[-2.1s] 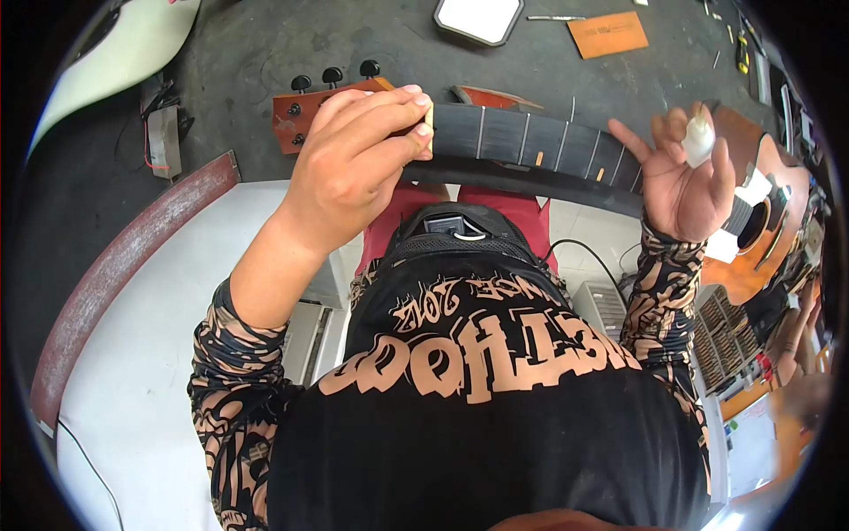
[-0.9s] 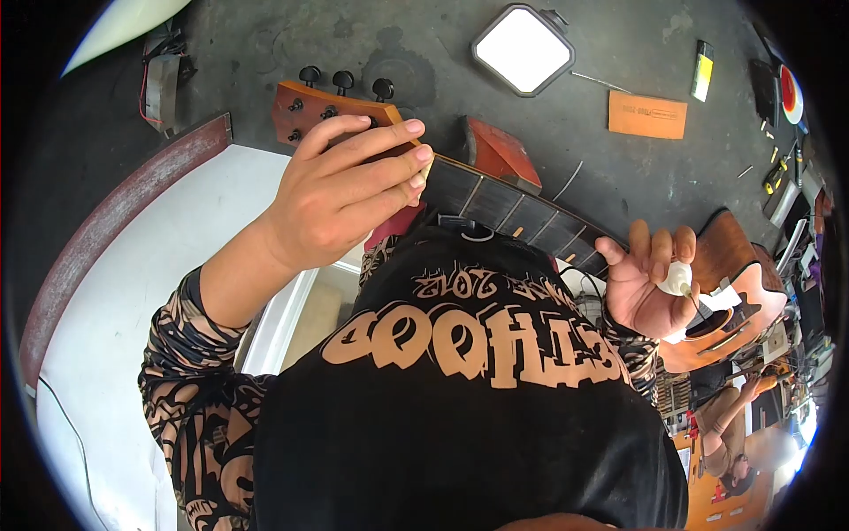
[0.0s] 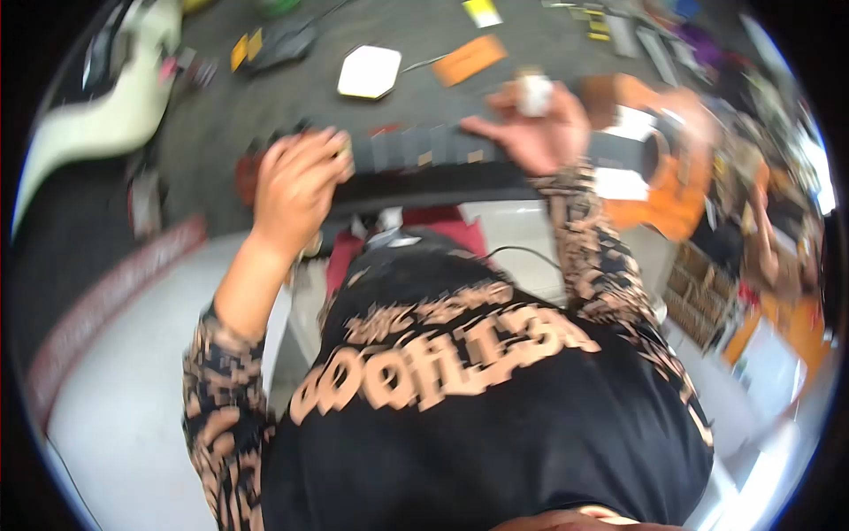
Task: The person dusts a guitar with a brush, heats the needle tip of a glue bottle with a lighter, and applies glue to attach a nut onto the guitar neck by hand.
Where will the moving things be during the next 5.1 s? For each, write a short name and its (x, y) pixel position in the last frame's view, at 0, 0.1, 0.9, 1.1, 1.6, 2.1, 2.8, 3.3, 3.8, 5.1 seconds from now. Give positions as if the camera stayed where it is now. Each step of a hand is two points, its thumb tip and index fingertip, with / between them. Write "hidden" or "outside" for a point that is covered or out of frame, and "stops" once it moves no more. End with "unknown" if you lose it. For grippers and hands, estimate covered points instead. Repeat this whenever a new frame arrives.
left hand: (333, 171)/(340, 162) (340, 169)/(347, 161) (350, 175)/(351, 167) stops
right hand: (557, 86)/(531, 82) (562, 88)/(538, 78) (557, 83)/(535, 76) (554, 83)/(530, 75) (551, 82)/(526, 73) stops

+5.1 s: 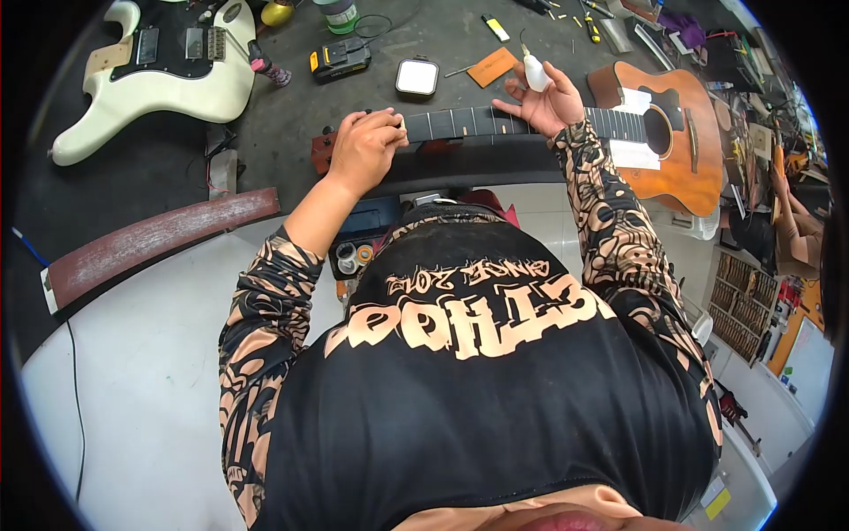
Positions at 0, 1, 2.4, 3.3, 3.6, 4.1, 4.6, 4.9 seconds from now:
small white glue bottle with needle tip: (535, 73) (524, 72) (521, 75) (521, 77) (517, 73) stops
left hand: (401, 139)/(402, 134) (391, 140)/(392, 132) (382, 142)/(384, 129) (385, 146)/(384, 132) (386, 146)/(382, 121) (386, 151)/(388, 92) stops
right hand: (547, 63)/(526, 62) (535, 63)/(510, 57) (529, 58)/(511, 57) (527, 59)/(508, 57) (527, 60)/(505, 58) (525, 60)/(504, 58) (522, 63)/(504, 58) (517, 62)/(500, 58)

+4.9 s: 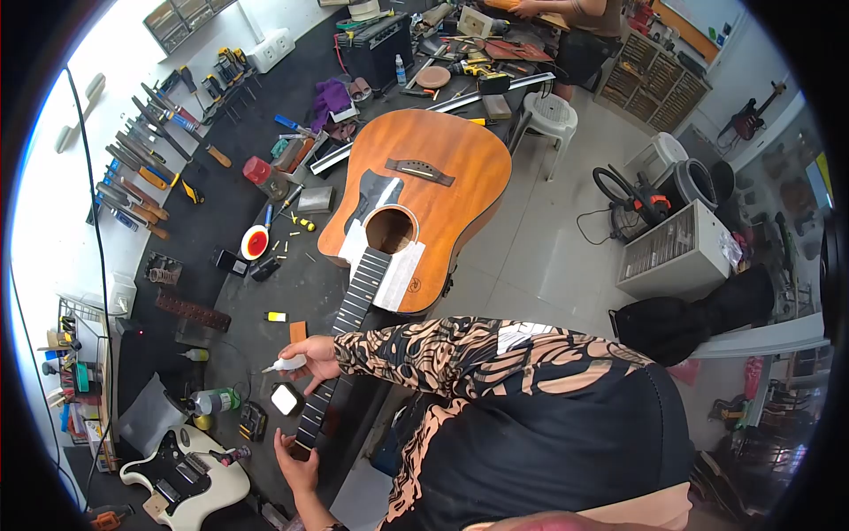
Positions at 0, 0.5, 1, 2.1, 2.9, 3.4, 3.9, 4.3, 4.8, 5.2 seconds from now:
right hand: (281, 357)/(277, 362) (282, 357)/(277, 366) (282, 358)/(278, 363) (283, 345)/(275, 355) (287, 337)/(279, 348) unknown

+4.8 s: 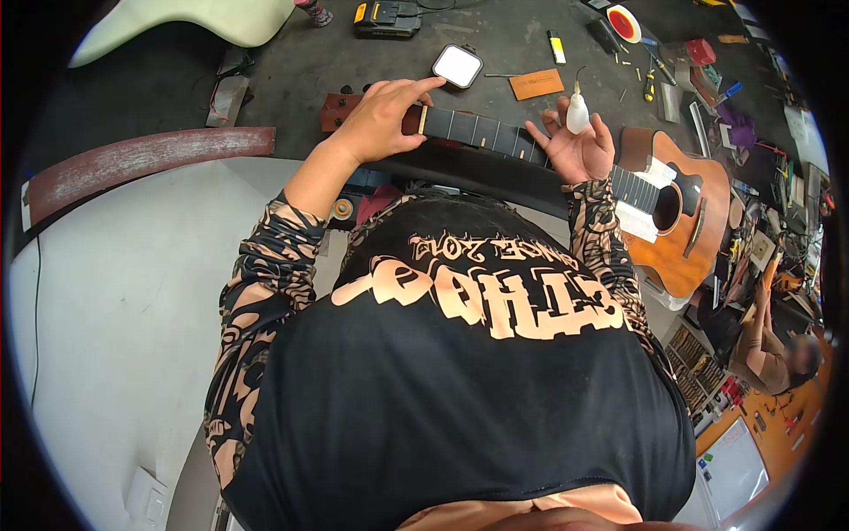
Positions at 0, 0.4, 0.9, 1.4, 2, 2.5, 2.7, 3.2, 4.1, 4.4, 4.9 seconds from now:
small white glue bottle with needle tip: (577, 113) (578, 113) (580, 114) (586, 115) (624, 214) (593, 453) (533, 500) outside outside outside outside
left hand: (418, 132)/(442, 83) (409, 136)/(421, 94) (415, 136)/(426, 103) (427, 139)/(437, 107) (422, 138)/(437, 107) (546, 268)/(577, 258) (553, 332)/(570, 329) (561, 396)/(571, 402) (556, 377)/(568, 382) (561, 352)/(574, 353) (568, 346)/(583, 346)
right hand: (596, 116)/(572, 96) (599, 118)/(574, 97) (601, 118)/(578, 98) (608, 122)/(591, 103) (633, 224)/(634, 200) (585, 456)/(598, 454) (528, 501)/(536, 502) outside outside outside outside

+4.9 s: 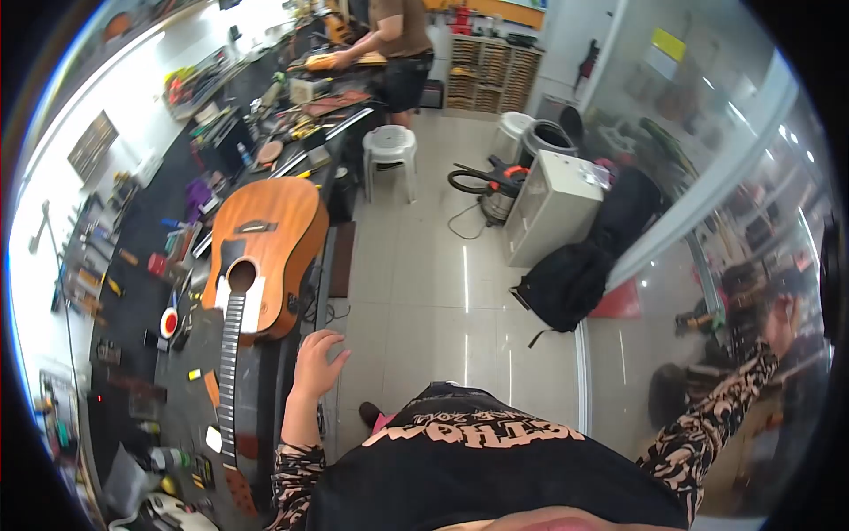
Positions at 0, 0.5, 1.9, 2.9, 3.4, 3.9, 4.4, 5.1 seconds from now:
small white glue bottle with needle tip: (788, 308) (766, 269) (170, 386) (157, 366) hidden hidden hidden hidden
left hand: (345, 354)/(339, 339) (352, 380)/(343, 368) (174, 392)/(169, 390) (162, 367)/(163, 370) (175, 418)/(166, 408) (239, 469)/(218, 463) stops
right hand: (794, 307)/(794, 292) (762, 266)/(762, 252) (241, 402)/(237, 382) (386, 405)/(397, 394) (337, 369)/(340, 363) (268, 321)/(265, 320) (266, 371)/(263, 366) (282, 383)/(280, 378)

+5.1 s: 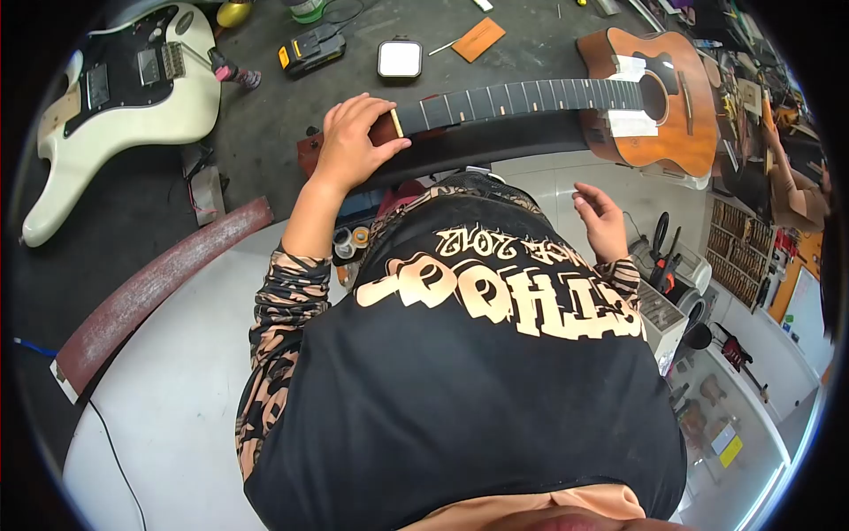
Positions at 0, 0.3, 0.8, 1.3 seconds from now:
left hand: (403, 142)/(391, 107) (402, 137)/(393, 106) (404, 139)/(392, 107) (446, 161)/(445, 97)
right hand: (577, 200)/(574, 187) (560, 209)/(559, 196) (549, 216)/(547, 203) (574, 244)/(573, 232)

